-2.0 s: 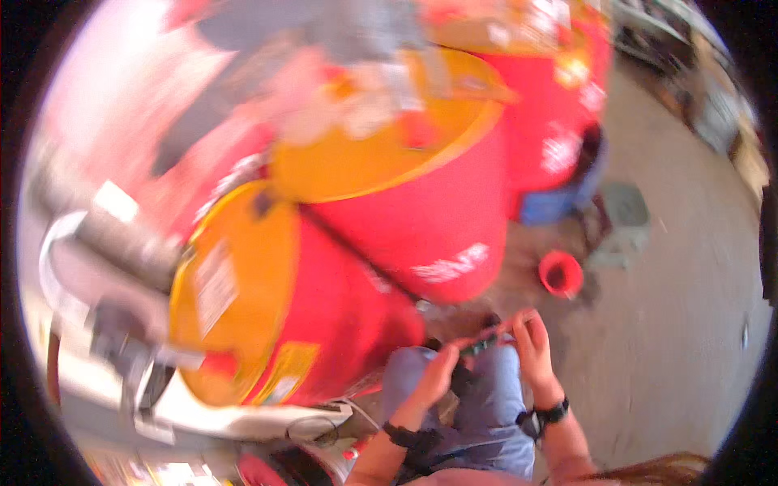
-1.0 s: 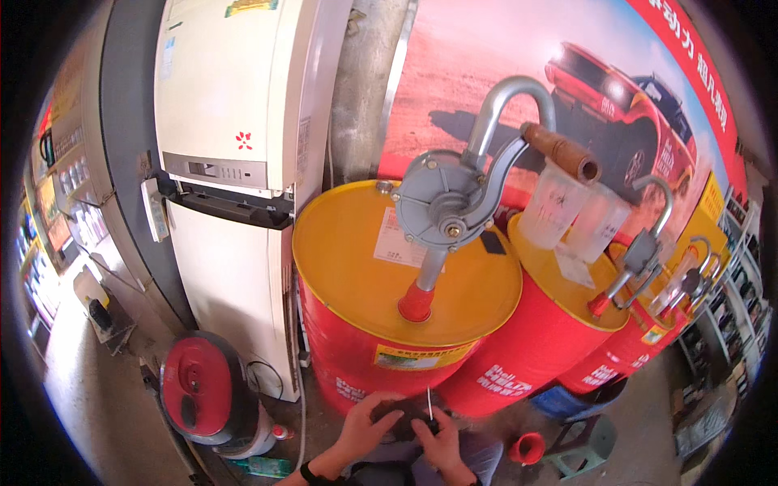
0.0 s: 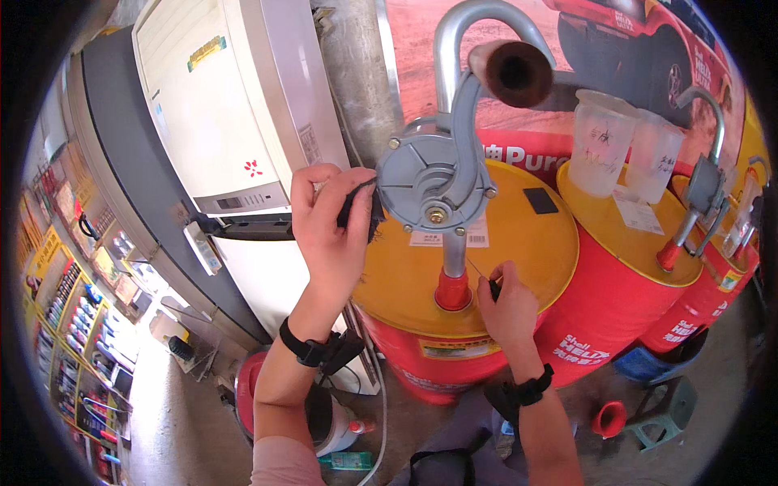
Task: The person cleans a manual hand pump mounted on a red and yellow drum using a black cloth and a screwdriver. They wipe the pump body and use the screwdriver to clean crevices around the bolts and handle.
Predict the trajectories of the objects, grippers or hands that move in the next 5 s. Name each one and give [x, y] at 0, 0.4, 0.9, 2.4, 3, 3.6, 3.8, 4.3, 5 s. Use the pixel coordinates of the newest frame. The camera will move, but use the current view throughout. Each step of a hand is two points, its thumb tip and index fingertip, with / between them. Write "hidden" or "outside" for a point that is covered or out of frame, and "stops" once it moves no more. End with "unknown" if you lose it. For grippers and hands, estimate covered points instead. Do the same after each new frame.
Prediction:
black cloth: [362, 209] [363, 212] [378, 190] [371, 229] [396, 274] [388, 289] [395, 262] [419, 216] [427, 212]
dark-handled screwdriver: [494, 287] [482, 284] [484, 291] [496, 282] [516, 347] [485, 342] [488, 333] [422, 204] [428, 191]
left hand: [360, 190]/[361, 175] [368, 194]/[373, 183] [383, 199]/[394, 182] [381, 204]/[379, 191] [369, 231]/[363, 221] [378, 268]/[372, 256] [392, 266]/[388, 253] [404, 219]/[396, 181] [444, 238]/[401, 182]
right hand: [484, 281]/[498, 280] [475, 281]/[490, 281] [477, 288]/[491, 286] [490, 283]/[501, 276] [500, 344]/[513, 334] [467, 344]/[473, 322] [478, 323]/[473, 306] [462, 237]/[451, 221] [446, 204]/[454, 194]

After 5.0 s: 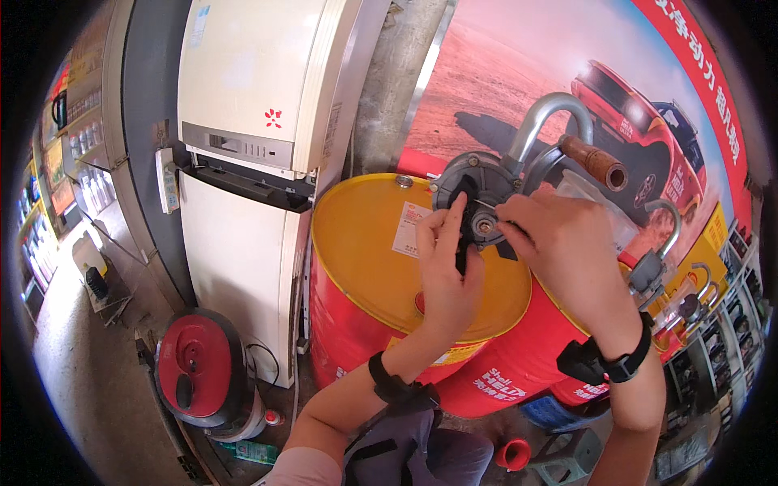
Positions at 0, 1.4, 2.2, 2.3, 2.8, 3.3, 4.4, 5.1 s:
black cloth: [463, 225] [411, 274] [427, 336] [436, 327] [435, 324] [461, 326] [498, 266] [508, 247]
dark-handled screwdriver: [496, 210] [498, 308] [522, 354] [523, 351] [506, 348] [523, 354] [546, 280] [507, 205]
left hand: [465, 250]/[456, 194] [391, 248]/[389, 242] [433, 301]/[432, 282] [448, 316]/[451, 288] [434, 296]/[441, 289] [458, 316]/[466, 312] [447, 248]/[436, 222] [487, 249]/[465, 204]
right hand: [504, 224]/[518, 219] [516, 336]/[515, 318] [500, 352]/[513, 336] [501, 350]/[514, 336] [512, 343]/[497, 338] [511, 351]/[514, 340] [527, 277]/[529, 250] [500, 208]/[512, 202]

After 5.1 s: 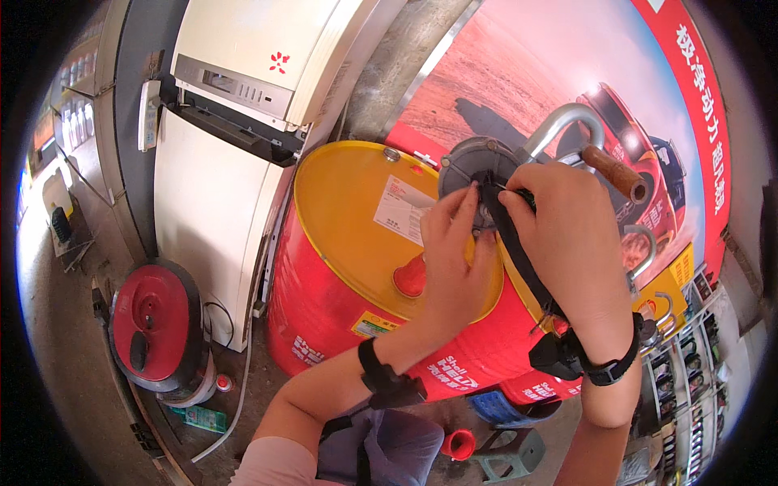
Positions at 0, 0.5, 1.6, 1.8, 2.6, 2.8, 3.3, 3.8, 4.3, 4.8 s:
black cloth: [511, 237] [515, 236] [510, 224] [517, 222] [506, 227] [462, 268] [436, 280] [435, 218] [440, 219] [427, 258]
dark-handled screwdriver: [520, 196] [529, 200] [530, 188] [529, 179] [522, 194] [498, 268] [464, 308] [458, 254] [466, 246] [451, 285]
left hand: [486, 235]/[473, 187] [504, 246]/[475, 189] [494, 235]/[471, 181] [495, 235]/[469, 181] [478, 234]/[466, 197] [448, 263]/[446, 231] [422, 258]/[421, 236] [422, 186]/[428, 156] [432, 179]/[436, 152] [405, 230]/[410, 215]
right hand: [514, 197]/[525, 194] [511, 194]/[522, 194] [508, 181]/[511, 180] [510, 177]/[512, 177] [497, 196]/[498, 192] [477, 264]/[482, 244] [448, 298]/[462, 278] [450, 232]/[463, 210] [455, 226]/[466, 204] [441, 274]/[450, 255]

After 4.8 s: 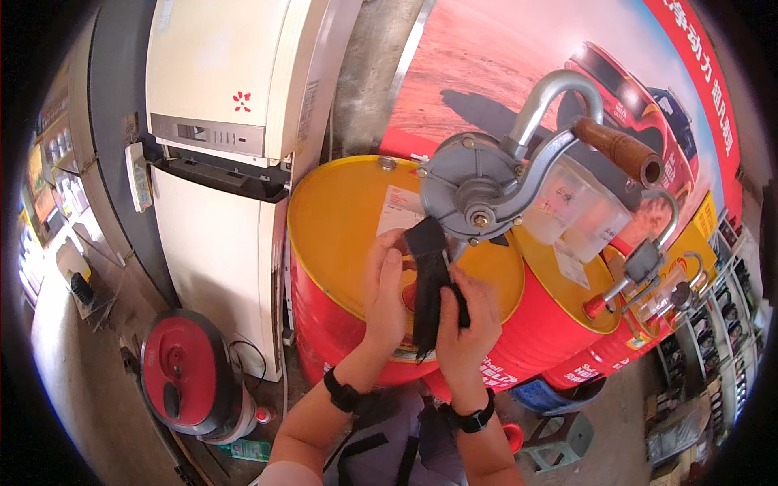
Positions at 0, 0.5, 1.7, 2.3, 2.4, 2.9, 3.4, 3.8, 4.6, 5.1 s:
black cloth: [428, 277] [415, 270] [436, 327] [436, 230] [434, 228] [436, 230] [428, 211] [427, 202] [425, 200] [426, 207]
dark-handled screwdriver: [458, 301] [470, 331] [442, 372] [433, 275] [428, 270] [438, 275] [434, 259] [438, 255] [450, 254] [458, 260]
left hand: [400, 251]/[403, 234] [417, 229]/[419, 213] [446, 326]/[438, 314] [434, 239]/[441, 214] [435, 236]/[441, 212] [437, 237]/[443, 213] [424, 218]/[424, 194] [429, 206]/[413, 162] [436, 210]/[421, 172] [438, 212]/[424, 178]
right hand: [447, 290]/[451, 270] [460, 323]/[462, 303] [444, 367]/[457, 335] [428, 272]/[431, 256] [424, 268]/[429, 253] [426, 272]/[433, 256] [422, 252]/[428, 239] [440, 245]/[436, 238] [436, 244]/[438, 239] [442, 248]/[446, 240]

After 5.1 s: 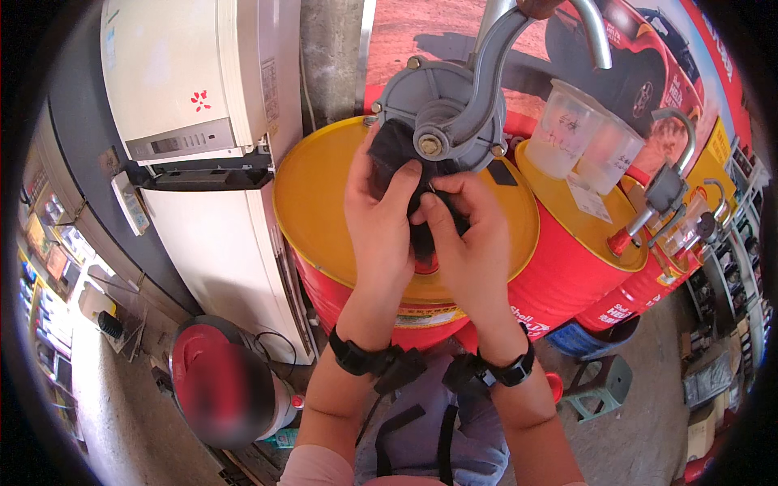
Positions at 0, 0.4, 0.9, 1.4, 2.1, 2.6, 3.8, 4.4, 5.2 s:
black cloth: [399, 156] [390, 147] [378, 176] [383, 187] [363, 138] [388, 163] [376, 139] [410, 207] [391, 236]
dark-handled screwdriver: [447, 209] [428, 205] [474, 282] [484, 249] [479, 248] stops
left hand: [412, 158]/[391, 124] [392, 155]/[388, 139] [359, 145]/[354, 133] [368, 169]/[363, 155] [359, 137]/[357, 123] [377, 134]/[369, 117] [385, 130]/[372, 124] [369, 117]/[396, 113] [436, 166]/[418, 128]
right hand: [426, 198]/[429, 188] [413, 196]/[422, 180] [458, 271]/[467, 256] [476, 241]/[482, 235] [471, 242]/[477, 236] [471, 241]/[478, 236] [467, 249]/[472, 245] [468, 242]/[474, 237] [468, 244]/[476, 239]

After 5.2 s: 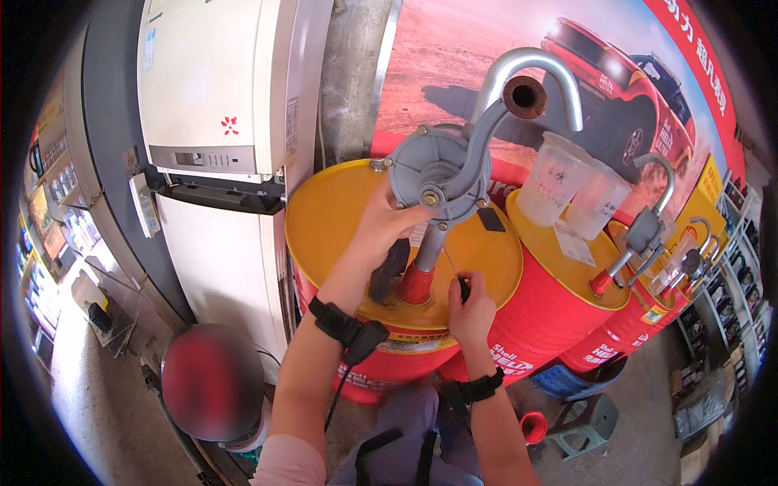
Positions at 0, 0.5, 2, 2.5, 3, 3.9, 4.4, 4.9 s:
black cloth: [389, 267] [396, 284] [400, 276] [380, 293] [388, 287] [406, 274] [395, 276] [387, 277]
dark-handled screwdriver: [463, 288] [488, 296] [474, 267] [468, 249] [483, 224] [512, 168] [510, 180] [513, 190]
gray hand pump with wooden crank handle: [438, 174] [437, 174] [419, 177] [396, 173] [400, 168] [416, 173] [397, 171] [389, 167]
left hand: [431, 211]/[418, 178] [441, 214]/[410, 175] [409, 215]/[402, 198] [391, 218]/[393, 207] [390, 211]/[393, 204] [400, 210]/[404, 202] [398, 212]/[396, 194] [373, 199]/[377, 184]
right hand: [456, 281]/[463, 277] [481, 291]/[491, 285] [458, 264]/[472, 253] [456, 262]/[479, 250] [467, 269]/[492, 240] [493, 227]/[502, 183] [481, 235]/[492, 191] [485, 232]/[498, 185]

